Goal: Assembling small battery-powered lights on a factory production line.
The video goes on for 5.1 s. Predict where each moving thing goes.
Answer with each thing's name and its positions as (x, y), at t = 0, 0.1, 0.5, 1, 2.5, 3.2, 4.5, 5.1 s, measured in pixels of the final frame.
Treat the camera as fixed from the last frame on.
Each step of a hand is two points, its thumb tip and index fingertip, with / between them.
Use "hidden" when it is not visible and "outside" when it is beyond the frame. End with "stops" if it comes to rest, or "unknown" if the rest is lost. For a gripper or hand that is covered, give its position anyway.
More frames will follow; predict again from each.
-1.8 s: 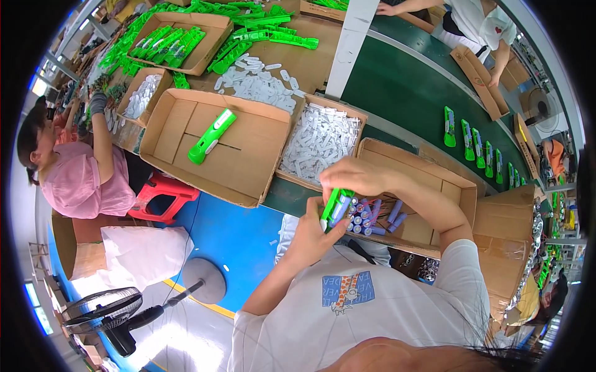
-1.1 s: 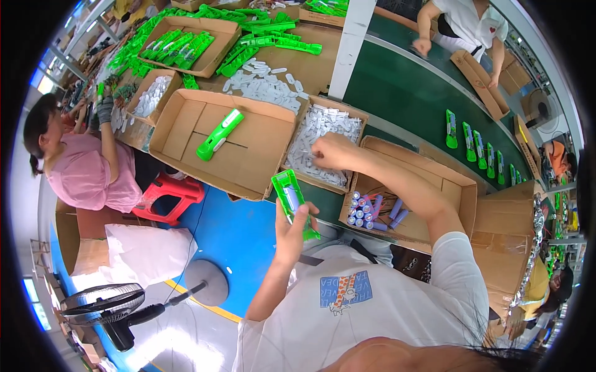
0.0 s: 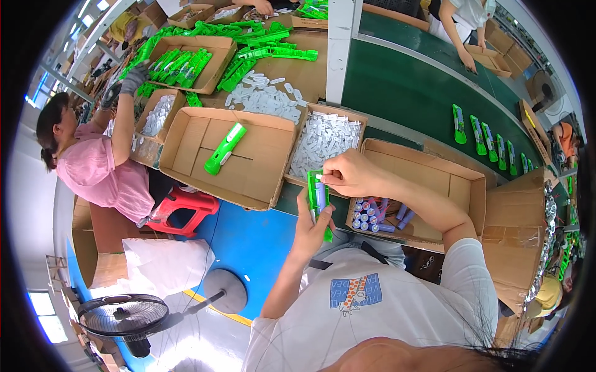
green light housing: (319, 204) (318, 202) (323, 209) (425, 101) (455, 123) stops
green light housing: (225, 149) (225, 149) (225, 149) (233, 142) (338, 182) (333, 184) (347, 206) (354, 197)
purple battery with wires: (321, 195) (323, 197) (330, 204) (435, 89) (449, 114) stops
purple battery with wires: hidden hidden hidden hidden hidden hidden (378, 211) (362, 199)
left hand: (329, 206)/(313, 186) (329, 208)/(313, 186) (331, 216)/(318, 189) (235, 158)/(220, 144) (329, 187)/(340, 173) (335, 192)/(333, 173) (355, 221)/(353, 205) (365, 212)/(358, 188)
right hand: (324, 178)/(333, 177) (323, 178)/(333, 177) (328, 181)/(335, 164) (439, 78)/(434, 75) (355, 200)/(352, 183) (360, 190)/(363, 186) (382, 200)/(380, 187) (366, 198)/(368, 193)

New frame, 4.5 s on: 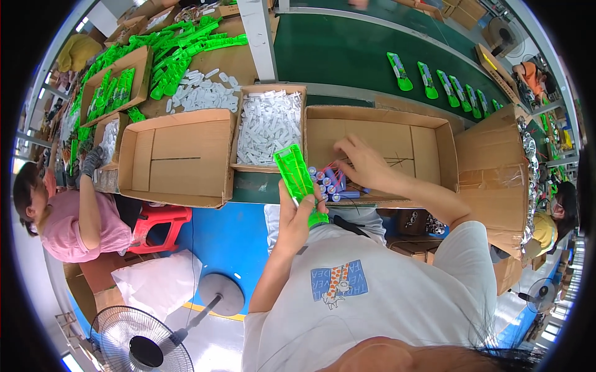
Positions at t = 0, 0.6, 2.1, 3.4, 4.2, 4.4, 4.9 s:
green light housing: (299, 182) (308, 171) (282, 178) (411, 70) stops
empty cardboard tray: (177, 158) (177, 158) (177, 158) (177, 158) (157, 168) (138, 103) (197, 36)
purple battery with wires: (342, 179) (321, 171) (281, 167) (406, 63) stops
left hand: (313, 196)/(306, 179) (322, 184)/(308, 160) (285, 181)/(277, 167) (243, 183)/(242, 167) (189, 220)/(155, 209) (152, 168)/(123, 154) (155, 85)/(144, 88)
right hand: (340, 167)/(335, 154) (317, 169)/(320, 163) (263, 120)/(260, 115) (388, 41)/(383, 39) (230, 20)/(240, 3) (234, 24)/(245, 7) (252, 21)/(260, 8)

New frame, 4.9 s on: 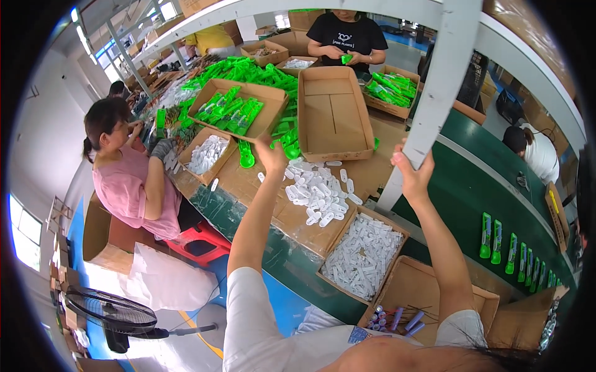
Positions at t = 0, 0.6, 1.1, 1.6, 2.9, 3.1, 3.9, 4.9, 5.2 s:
green light housing: hidden hidden hidden hidden (372, 305) (367, 304) (365, 302) (338, 306) (322, 299)
cardboard tray of green housings: (237, 110) (241, 111) (235, 242) (264, 225) stops
purple battery with wires: (397, 318) (397, 318) (397, 318) (397, 318) (390, 311) (389, 310) (371, 300) (338, 297) (318, 290)
left hand: (275, 139)/(263, 134) (247, 144)/(239, 135) (227, 303)/(227, 284) (237, 259)/(238, 260) (370, 314)/(372, 294) (369, 317)/(372, 300) (369, 319)/(371, 302) (341, 318)/(342, 302) (332, 300)/(325, 286)
right hand: (396, 153)/(406, 139) (388, 156)/(398, 142) (380, 146)/(390, 132) (385, 150)/(397, 138) (384, 326)/(388, 324) (393, 314)/(402, 312) (369, 307)/(385, 307) (363, 276)/(361, 268) (366, 283)/(368, 276)

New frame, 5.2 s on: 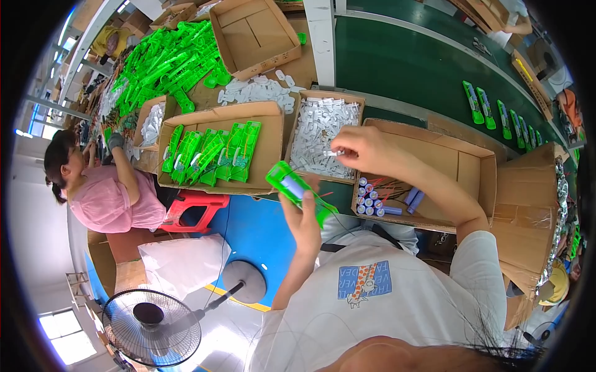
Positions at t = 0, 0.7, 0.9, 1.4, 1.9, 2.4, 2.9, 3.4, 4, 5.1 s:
green light housing: (300, 193) (327, 193) (327, 193) (389, 146) (377, 144) (356, 170) (356, 173) (355, 170) (357, 172) (372, 167)
purple battery with wires: (295, 188) (323, 184) (324, 181) (394, 130) (377, 126) (353, 152) (359, 152) (356, 155) (359, 156) (370, 151)
small white plastic piece: (332, 153) (315, 139) (316, 162) (348, 126) (374, 96) (354, 128) (362, 129) (368, 126) hidden hidden
left hand: (309, 190)/(299, 179) (331, 192)/(328, 175) (332, 189)/(329, 176) (330, 171)/(333, 150) (327, 140)/(327, 126) (364, 154)/(362, 140) (370, 159)/(363, 143) (370, 163)/(357, 140) (374, 164)/(360, 139) (382, 165)/(367, 138)
right hand: (339, 160)/(337, 153) (324, 145)/(331, 145) (325, 163)/(336, 163) (399, 97)/(392, 94) (382, 91)/(376, 94) (365, 132)/(353, 124) (372, 133)/(368, 127) (378, 128)/(373, 121) (370, 135)/(369, 131) (374, 121)/(369, 115)

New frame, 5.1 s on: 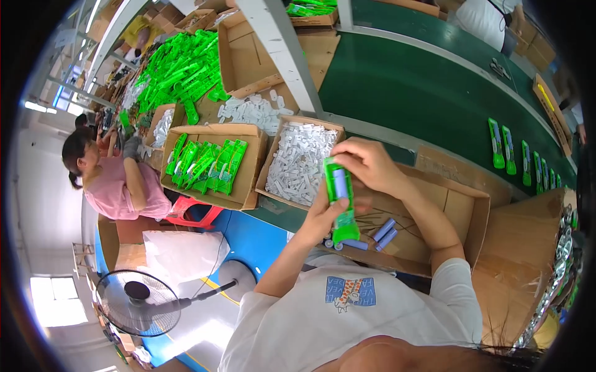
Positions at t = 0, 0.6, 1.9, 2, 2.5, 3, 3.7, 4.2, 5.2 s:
green light housing: (341, 200) (458, 96) (457, 115) stops
green light housing: hidden hidden hidden hidden (204, 185) (310, 203) (328, 218) (330, 223) (257, 212)
purple battery with wires: (341, 184) (459, 89) hidden hidden (456, 110) stops
purple battery with wires: (384, 230) (384, 230) (380, 231) (372, 242) (379, 234) hidden hidden (395, 223) (259, 202)
left hand: (343, 202)/(337, 171) (292, 252)/(293, 243) (312, 251)/(318, 244) (304, 258)/(303, 251) (221, 170)/(216, 162) (315, 210)/(313, 180) (336, 226)/(338, 202) (336, 232)/(340, 210) (276, 219)/(274, 202)
right hand: (340, 156)/(337, 149) (455, 70)/(454, 69) (380, 248)/(382, 233) (367, 266)/(368, 257) (354, 258)/(357, 253) (355, 249)/(352, 234) (366, 230)/(367, 223) (400, 224)/(395, 215) (314, 185)/(311, 177)

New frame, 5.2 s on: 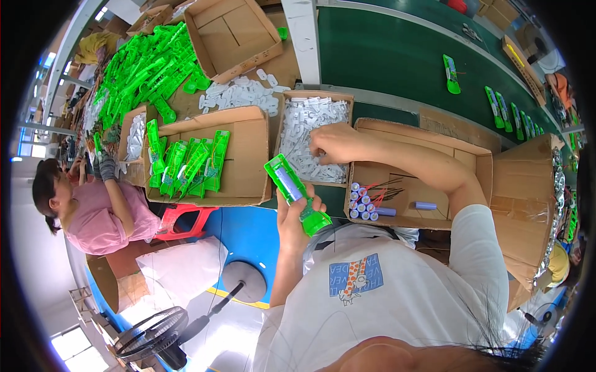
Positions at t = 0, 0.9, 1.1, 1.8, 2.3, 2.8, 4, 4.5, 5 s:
green light housing: (296, 193) (324, 185) (324, 183) (443, 89) stops
green light housing: (216, 161) (216, 161) (216, 161) (214, 155) (344, 184) (319, 168) (319, 192) (332, 197) (299, 196)
purple battery with wires: (289, 183) (321, 174) (324, 173) (402, 112) (444, 80) stops
purple battery with wires: hidden hidden hidden hidden hidden hidden (351, 184) (356, 169) (294, 184)
left hand: (304, 199)/(296, 182) (329, 185)/(325, 172) (334, 186)/(328, 171) (219, 172)/(206, 150) (354, 201)/(356, 176) (327, 173)/(334, 155) (326, 199)/(322, 179) (336, 202)/(335, 183) (305, 205)/(303, 182)
right hand: (326, 158)/(321, 150) (327, 149)/(333, 147) (325, 148)/(332, 141) (395, 56)/(390, 48) (336, 134)/(332, 125) (356, 202)/(349, 203) (356, 191)/(351, 177) (356, 185)/(354, 171) (322, 186)/(298, 182)

